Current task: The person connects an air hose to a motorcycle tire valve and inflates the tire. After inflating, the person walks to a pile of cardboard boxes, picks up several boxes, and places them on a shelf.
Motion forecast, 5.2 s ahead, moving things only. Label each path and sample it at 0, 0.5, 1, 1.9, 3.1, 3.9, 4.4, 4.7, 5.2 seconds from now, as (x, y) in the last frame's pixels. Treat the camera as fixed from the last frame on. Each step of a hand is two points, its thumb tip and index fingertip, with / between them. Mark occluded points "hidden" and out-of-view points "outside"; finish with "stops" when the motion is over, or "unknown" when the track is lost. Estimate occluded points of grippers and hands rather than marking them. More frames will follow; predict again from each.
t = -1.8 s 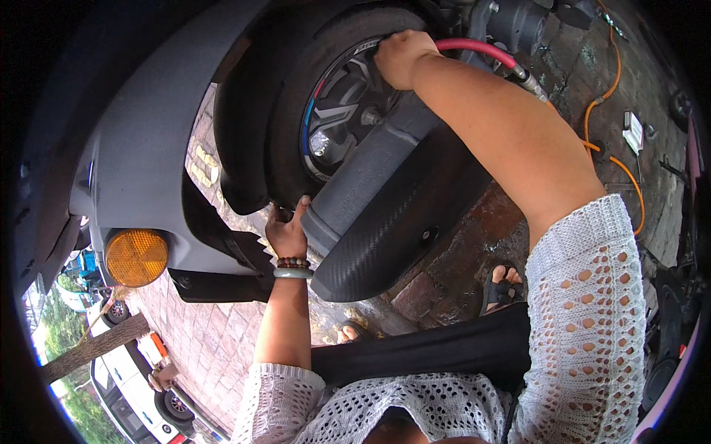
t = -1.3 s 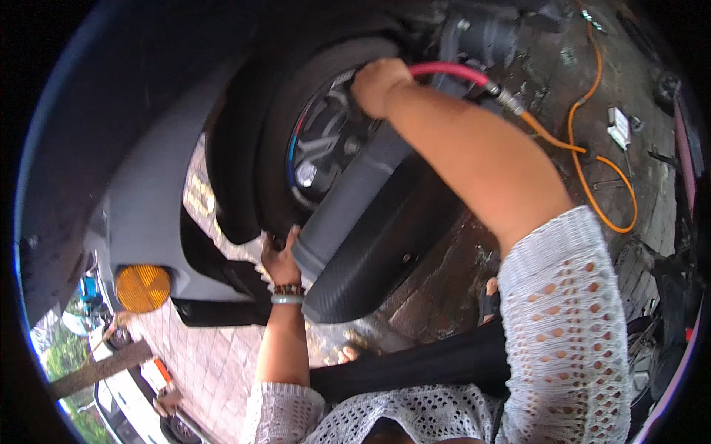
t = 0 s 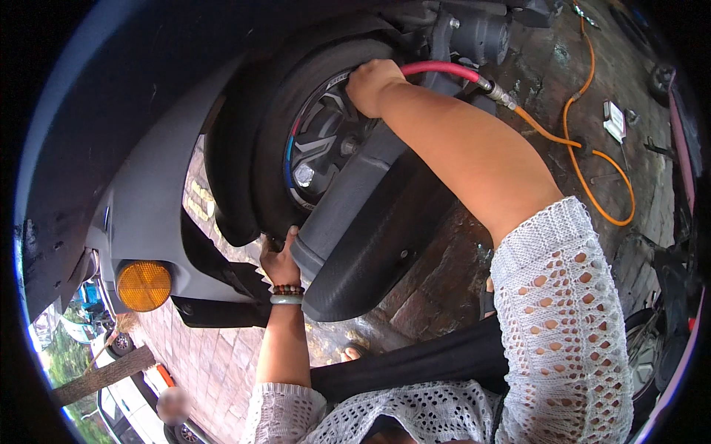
orange air hose with red nozzle end: (500, 94) (500, 95) (501, 94) (498, 92) (609, 263) (582, 296) (578, 302) (574, 306) (555, 307)
left hand: (293, 226)/(280, 228) (292, 225)/(282, 230) (291, 227)/(285, 240) (294, 232)/(272, 231) (269, 276)/(285, 254) (356, 101)/(353, 96) (336, 103)/(335, 92) (339, 93)/(336, 80) (329, 80)/(327, 77)
right hand: (366, 98)/(363, 94) (365, 98)/(362, 94) (366, 98)/(362, 93) (368, 95)/(364, 90) (571, 312)/(581, 308) (519, 343)/(524, 342) (503, 343)/(512, 344) (498, 344)/(507, 342) (481, 359)/(485, 351)

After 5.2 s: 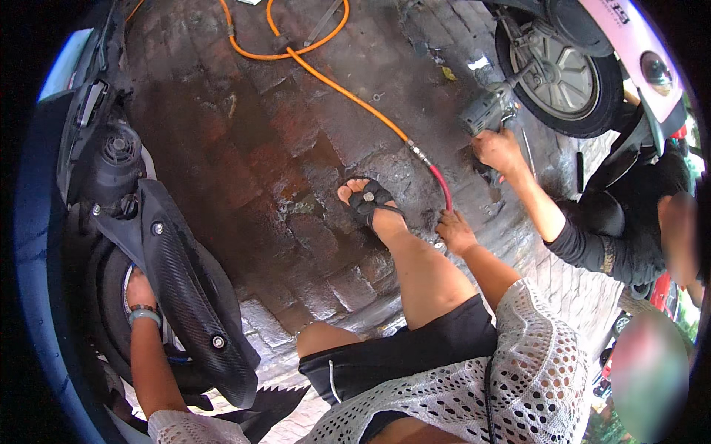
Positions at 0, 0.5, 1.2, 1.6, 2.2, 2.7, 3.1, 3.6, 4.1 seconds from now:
left hand: (139, 275)/(138, 274) (142, 276)/(142, 273) (148, 277)/(143, 270) (147, 272)/(143, 265) (148, 265)/(143, 260) (145, 277)/(140, 270) stops
right hand: (441, 238)/(437, 230) (419, 220)/(418, 212) (412, 223)/(411, 214) (414, 221)/(413, 213) (411, 213)/(411, 207) (410, 207)/(409, 199) (409, 204)/(410, 197) (409, 201)/(409, 195) (408, 195)/(407, 188)

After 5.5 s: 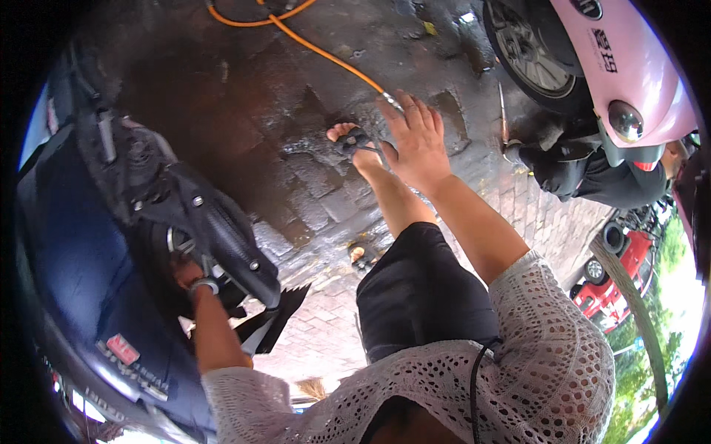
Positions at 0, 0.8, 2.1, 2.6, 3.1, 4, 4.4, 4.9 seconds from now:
left hand: (183, 254)/(175, 253) outside unknown
right hand: (385, 142)/(383, 100) outside unknown

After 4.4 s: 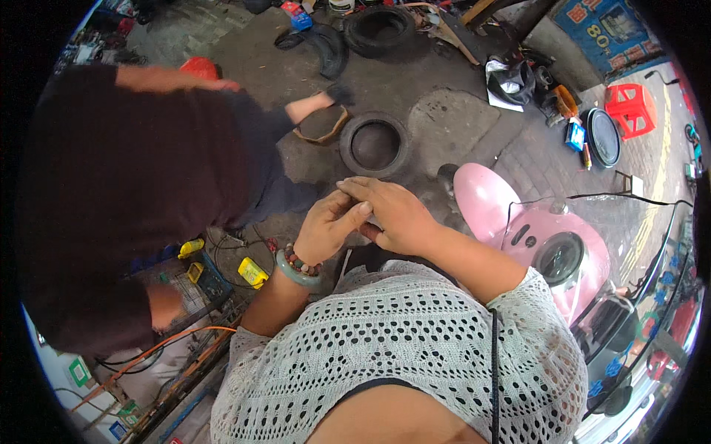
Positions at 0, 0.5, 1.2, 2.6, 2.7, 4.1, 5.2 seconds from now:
worn black scooter tire: (374, 145) (374, 145) (374, 145) (396, 59) (395, 52) (396, 24) (396, 24)
brown cardboard strip: (322, 131) (322, 131) (322, 131) (301, 107) (299, 104) (301, 91) (324, 37)
black rubber inner tube: (319, 44) (319, 44) (319, 44) (319, 44) (319, 44) (337, 59) (524, 70)
left hand: (361, 208)/(367, 209) (404, 127)/(404, 135) (328, 36)/(335, 48) (308, 120)/(305, 122) (305, 117)/(303, 119) (309, 98)/(306, 100) (322, 39)/(321, 39)
right hand: (361, 229)/(344, 186) (388, 158)/(383, 106) (328, 52)/(322, 32) (365, 64)/(384, 61) (364, 60)/(382, 56) (345, 64)/(344, 64) (513, 42)/(523, 46)

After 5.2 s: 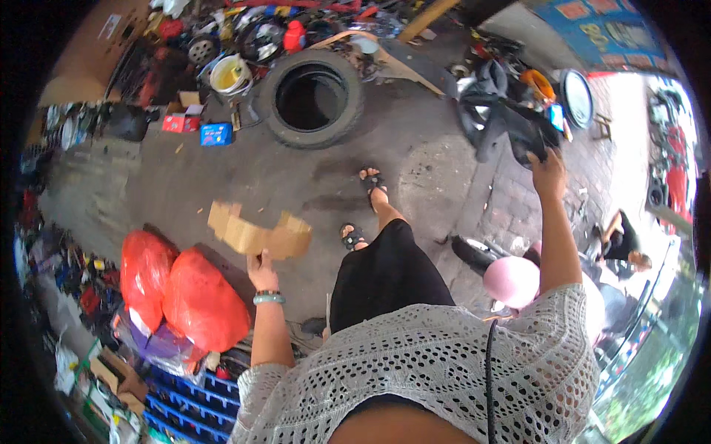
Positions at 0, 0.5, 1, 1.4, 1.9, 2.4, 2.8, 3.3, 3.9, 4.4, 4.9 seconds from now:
brown cardboard strip: (259, 233) (269, 175) (127, 211) (95, 219) (122, 242) (150, 204) (144, 203) (143, 213) (98, 226) (35, 210) hidden
black rubber inner tube: (518, 128) (474, 85) (474, 85) (474, 85) hidden hidden hidden hidden hidden hidden hidden
small blue box: (217, 134) (217, 134) (217, 134) (217, 134) (217, 134) (225, 138) (202, 153) (201, 132) (142, 152) (52, 146) hidden
red carton with open flap: (178, 120) (178, 120) (178, 120) (178, 120) (178, 120) (178, 120) (178, 120) (178, 120) (114, 146) hidden hidden
left hand: (266, 249)/(261, 242) (276, 204)/(277, 185) (147, 245)/(118, 219) (124, 238)/(127, 213) (129, 236)/(127, 235) (151, 211)/(153, 209) (148, 209)/(149, 209) (148, 219)/(149, 219) (108, 232)/(107, 232) (33, 217)/(32, 217) unknown
right hand: (528, 153)/(540, 153) (388, 208)/(367, 163) (190, 222)/(183, 199) (97, 216)/(107, 204) (169, 150)/(178, 142) (208, 128)/(218, 122) (191, 137)/(195, 132) (188, 125)/(192, 120) (130, 148)/(130, 146) (45, 141)/(42, 138) unknown

